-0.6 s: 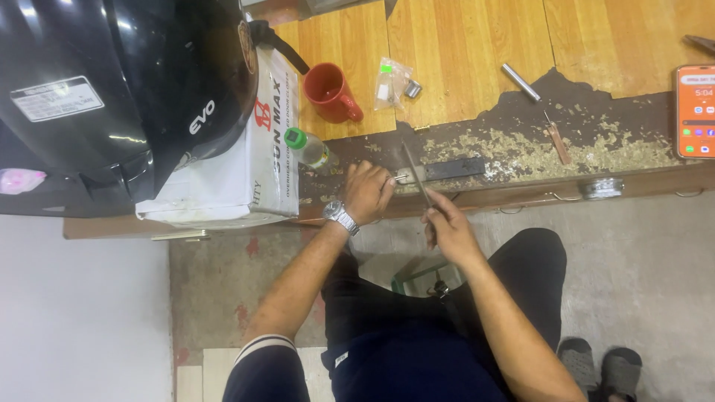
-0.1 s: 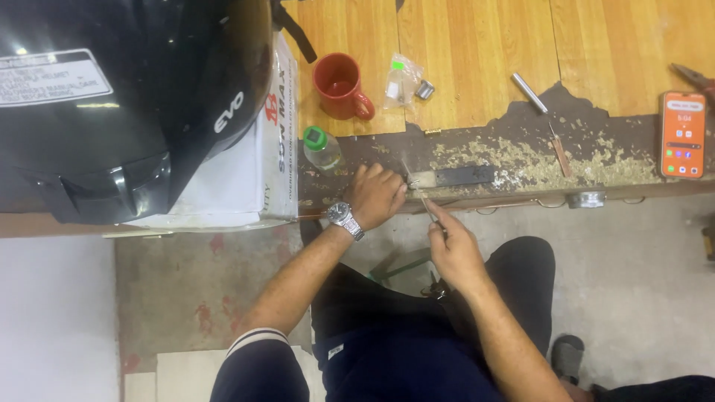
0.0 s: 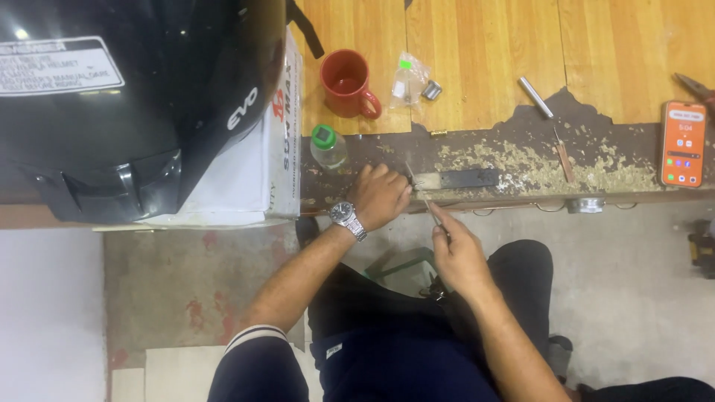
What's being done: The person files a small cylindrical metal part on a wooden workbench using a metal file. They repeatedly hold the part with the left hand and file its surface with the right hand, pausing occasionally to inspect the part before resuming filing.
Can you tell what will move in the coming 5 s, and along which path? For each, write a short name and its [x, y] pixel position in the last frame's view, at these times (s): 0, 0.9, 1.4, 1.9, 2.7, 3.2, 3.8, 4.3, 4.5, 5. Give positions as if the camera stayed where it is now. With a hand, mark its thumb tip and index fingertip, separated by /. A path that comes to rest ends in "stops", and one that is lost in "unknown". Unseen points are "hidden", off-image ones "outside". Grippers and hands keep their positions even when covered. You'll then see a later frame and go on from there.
long metal file: [426, 200] [403, 175] [402, 173] [411, 180] [434, 186] [411, 178] [403, 169] [472, 189] [481, 212] [484, 225]
small silver metal part: hidden hidden hidden hidden [412, 177] hidden hidden [417, 196] [433, 236] [455, 272]
left hand: [410, 188]/[399, 194] [411, 193]/[404, 192] [408, 190]/[403, 193] [409, 192]/[405, 191] [408, 181]/[403, 188] [406, 181]/[401, 187] [405, 177]/[402, 181] [410, 200]/[403, 216] [425, 239]/[418, 252] [450, 281]/[440, 293]
right hand: [438, 227]/[432, 204] [425, 211]/[418, 191] [425, 204]/[418, 184] [427, 210]/[419, 187] [445, 216]/[438, 193] [430, 218]/[424, 195] [418, 207]/[412, 181] [479, 233]/[473, 214] [486, 256]/[475, 235] [467, 270]/[459, 262]

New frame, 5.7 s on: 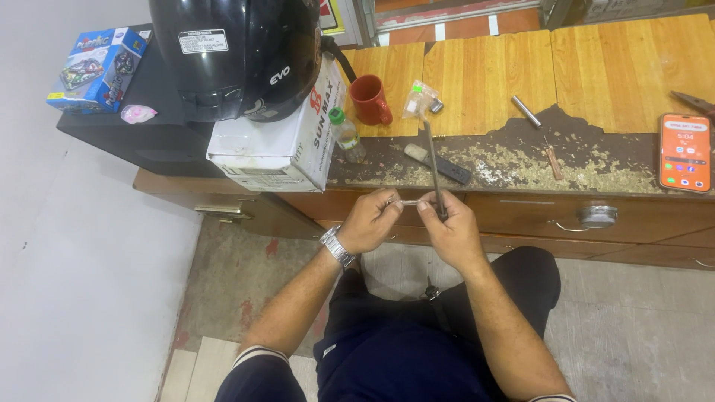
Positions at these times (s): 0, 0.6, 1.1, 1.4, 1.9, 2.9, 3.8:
long metal file: [433, 170] [431, 164] [419, 174] [424, 178] [449, 146] [504, 142] hidden
small silver metal part: [409, 202] [407, 197] [398, 207] [395, 209] [413, 157] [431, 153] [447, 123]
left hand: [400, 204]/[396, 215] [397, 198]/[395, 212] [387, 208]/[386, 220] [388, 209]/[385, 220] [406, 157]/[409, 162] [421, 159]/[424, 158] [435, 145]/[431, 123]
right hand: [420, 206]/[418, 204] [417, 200]/[414, 194] [400, 213]/[402, 203] [400, 213]/[405, 206] [443, 180]/[464, 164] [506, 163]/[520, 153] [457, 122]/[457, 127]

